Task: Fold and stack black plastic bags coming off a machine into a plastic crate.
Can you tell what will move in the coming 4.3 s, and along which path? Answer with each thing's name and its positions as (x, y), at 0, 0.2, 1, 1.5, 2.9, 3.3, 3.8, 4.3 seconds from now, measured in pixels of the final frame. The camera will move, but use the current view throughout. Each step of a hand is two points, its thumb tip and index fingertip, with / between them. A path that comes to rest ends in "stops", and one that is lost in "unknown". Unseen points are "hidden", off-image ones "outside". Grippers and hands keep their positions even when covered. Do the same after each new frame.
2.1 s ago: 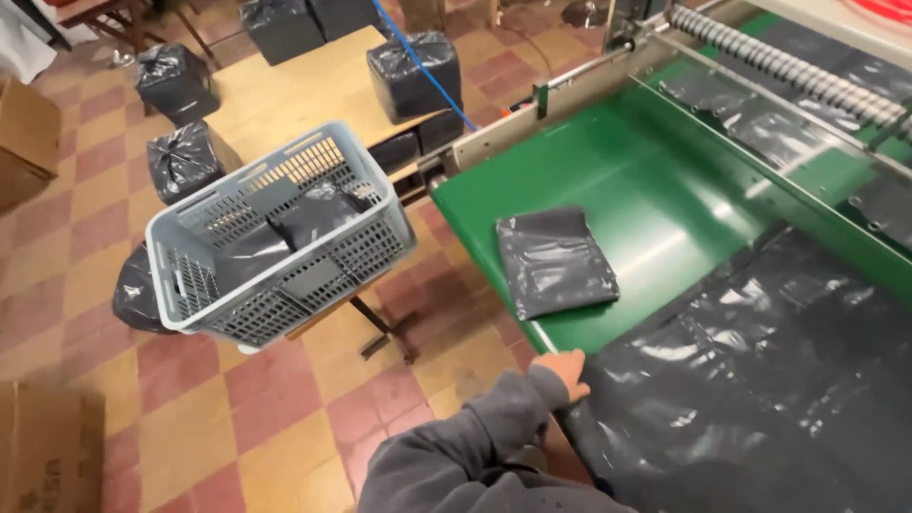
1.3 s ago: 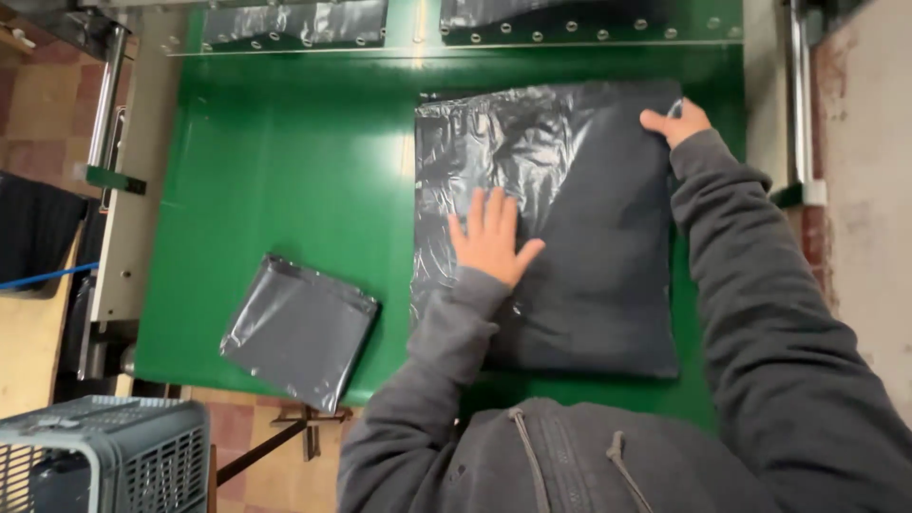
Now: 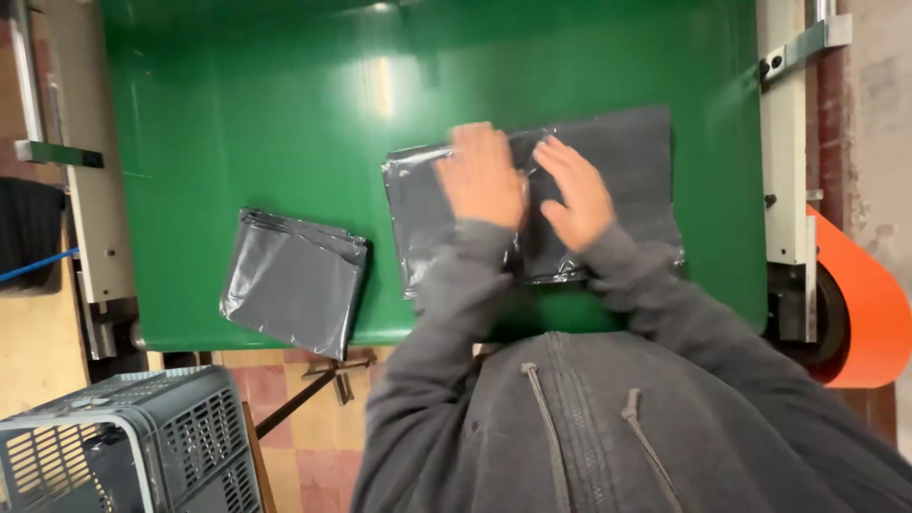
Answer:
small bundle of black plastic bags: (295, 282) (295, 282) (295, 282) (295, 282) (365, 380) outside outside outside
large bundle of black plastic bags: (532, 202) (549, 213) (590, 258) (630, 238) (357, 369) outside outside outside
left hand: (516, 176)/(497, 133) (540, 187)/(508, 144) (557, 368)/(541, 355) (541, 232)/(524, 242) (316, 376)/(291, 370) outside outside (346, 354)/(369, 339)
right hand: (545, 214)/(534, 152) (529, 195)/(547, 146) (580, 353)/(554, 329) (681, 269)/(674, 258) (400, 357)/(373, 293) outside/(175, 510) outside (609, 390)/(574, 352)

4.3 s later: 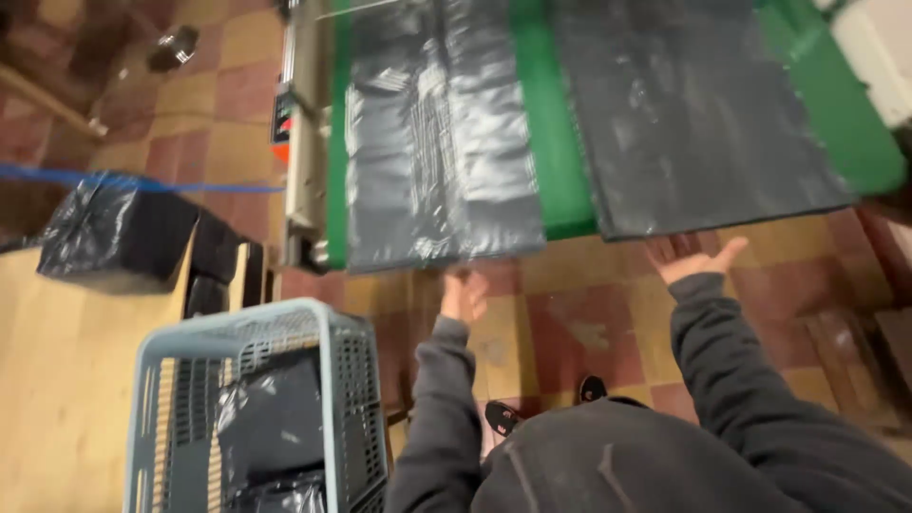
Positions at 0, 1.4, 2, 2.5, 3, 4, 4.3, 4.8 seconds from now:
small bundle of black plastic bags: (439, 128) (430, 83) (430, 87) (439, 117) (448, 154) (468, 162) (457, 187) (436, 160)
large bundle of black plastic bags: (691, 107) (670, 67) (670, 67) (670, 67) (670, 67) (670, 67) (670, 67) (618, 113)
left hand: (450, 272)/(466, 268) (348, 157)/(337, 177) (400, 85)/(369, 68) (377, 66)/(386, 60) (307, 106)/(335, 118) (439, 231)/(429, 229) (380, 156)/(393, 194) (473, 128)/(455, 108)
right hand: (744, 232)/(690, 225) (524, 123)/(538, 118) (491, 43)/(499, 6) outside (527, 152)/(510, 129) (458, 205)/(446, 189) (514, 191)/(510, 194) (788, 124)/(833, 111)

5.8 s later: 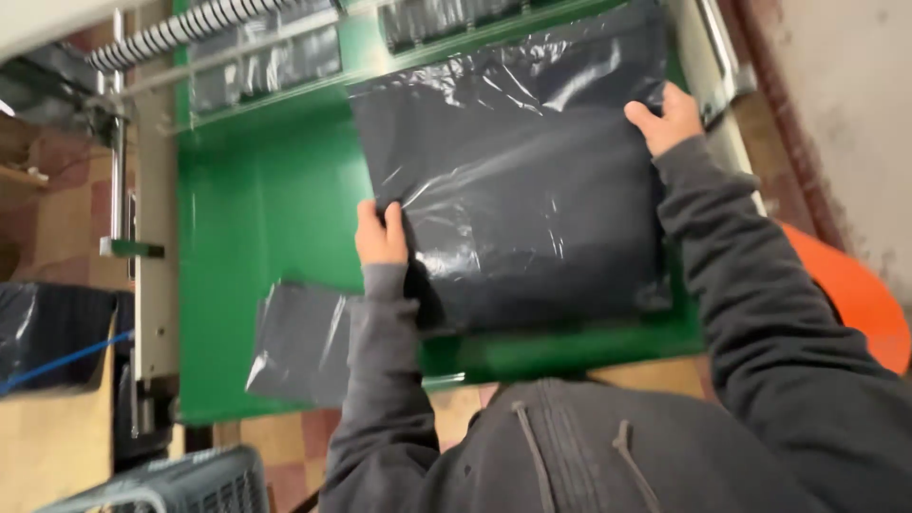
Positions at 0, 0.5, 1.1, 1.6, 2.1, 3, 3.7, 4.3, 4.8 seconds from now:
small bundle of black plastic bags: (306, 342) (306, 342) (306, 342) (306, 342) (306, 342) (306, 342) (306, 342) (331, 357) (346, 329)
large bundle of black plastic bags: (516, 178) (512, 172) (503, 212) (514, 239) (512, 257) (564, 272) (575, 269) (397, 301) (343, 323)
left hand: (393, 209)/(385, 206) (456, 137)/(442, 121) (387, 169)/(414, 165) (469, 198)/(445, 171) (471, 251)/(435, 216) (468, 242)/(493, 262) (479, 333)/(465, 319) (275, 368)/(271, 369) (276, 347)/(277, 348)
right hand: (633, 110)/(636, 102) (556, 59)/(564, 10) (581, 210)/(590, 212) (594, 287)/(589, 278) (499, 241)/(511, 199) (620, 306)/(613, 306) (625, 286)/(624, 257) (406, 318)/(394, 299) (367, 318)/(381, 300)

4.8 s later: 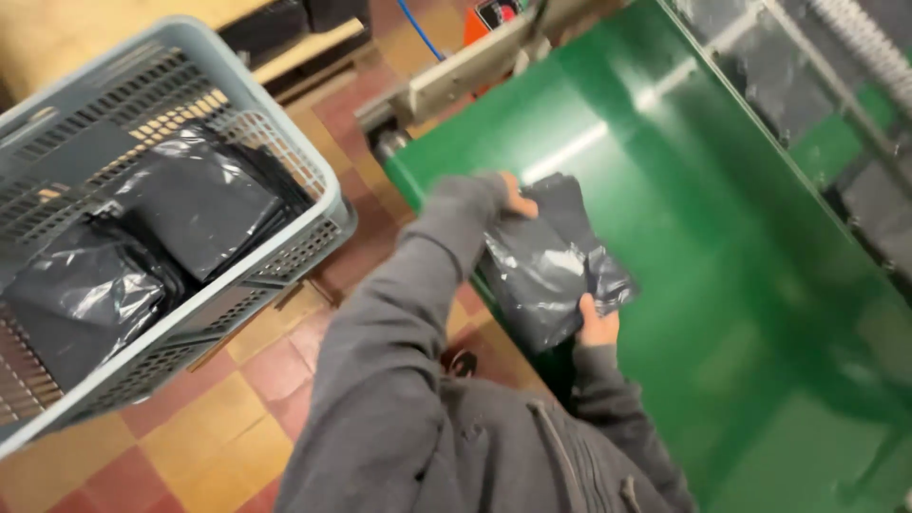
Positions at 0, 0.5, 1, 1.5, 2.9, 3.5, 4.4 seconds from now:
small bundle of black plastic bags: (553, 264) (478, 219) (135, 161) (173, 130) hidden hidden hidden
large bundle of black plastic bags: (559, 259) (476, 206) (128, 152) (176, 124) hidden hidden hidden
small bundle of black plastic bags: hidden hidden hidden outside (623, 144) (646, 134) (608, 167)
large bundle of black plastic bags: hidden hidden hidden (866, 89) (823, 372) (746, 384) (746, 384)
left hand: (535, 215)/(509, 202) (421, 162)/(421, 129) (110, 88)/(49, 32) (201, 97)/(182, 85) (687, 81)/(637, 78) (514, 112)/(505, 115) (645, 177)/(662, 145)
right hand: (583, 287)/(596, 289) (519, 224)/(522, 216) (202, 170)/(208, 170) (479, 191)/(462, 192) (833, 354)/(805, 337) (638, 260)/(670, 260) (727, 136)/(767, 120)

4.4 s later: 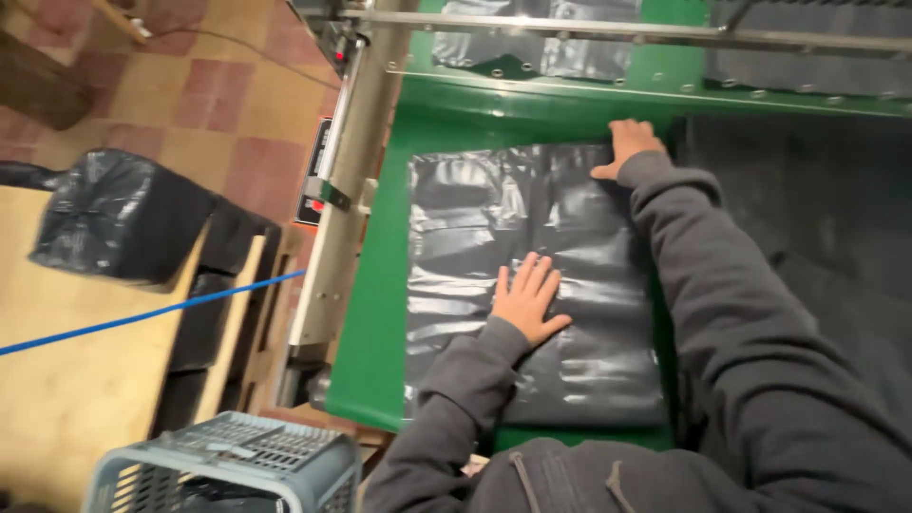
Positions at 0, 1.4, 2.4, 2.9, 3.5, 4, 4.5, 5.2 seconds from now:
small bundle of black plastic bags: (530, 285) (527, 342) (455, 365) (499, 378) stops
large bundle of black plastic bags: (812, 256) (812, 256) (829, 370) (832, 339) (854, 260) (817, 247) (809, 251) (845, 339)
left hand: (572, 322)/(557, 274) (465, 445)/(437, 376) (412, 383)/(392, 361) (750, 392)/(711, 365) (718, 273)/(694, 268) (892, 267)/(878, 210) (844, 239)/(843, 214) (690, 275)/(664, 263)
right hand: (596, 173)/(614, 127) (612, 328)/(660, 292) (720, 446)/(711, 432) outside outside (848, 139)/(871, 98) (851, 153)/(864, 122) outside

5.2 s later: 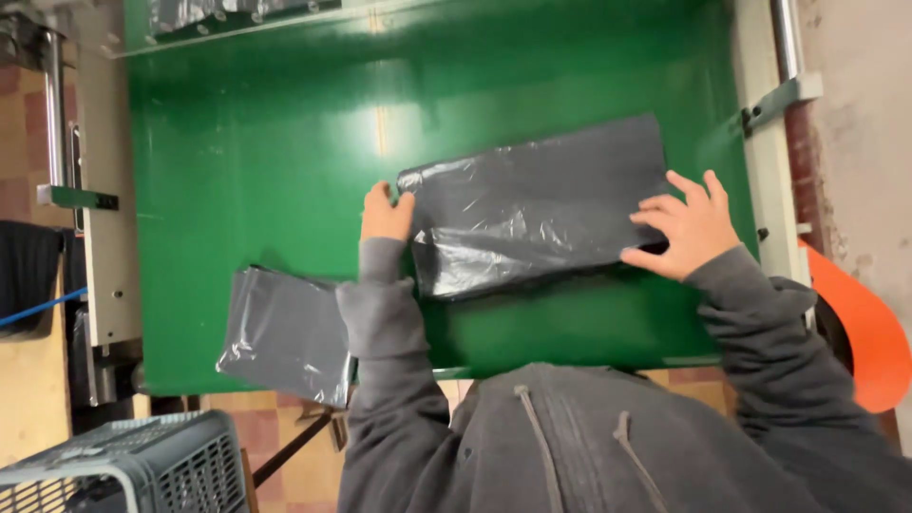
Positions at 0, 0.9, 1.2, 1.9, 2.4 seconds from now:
large bundle of black plastic bags: (534, 208) (541, 211) (573, 272) (607, 245) (476, 231)
left hand: (414, 190)/(399, 185) (471, 305)/(464, 298) (543, 261)/(549, 296) (543, 232)/(520, 228) (278, 340)/(260, 334)
right hand: (615, 251)/(628, 214) (517, 291)/(512, 242) (588, 334)/(567, 326) (647, 303)/(651, 283) (533, 255)/(531, 242)

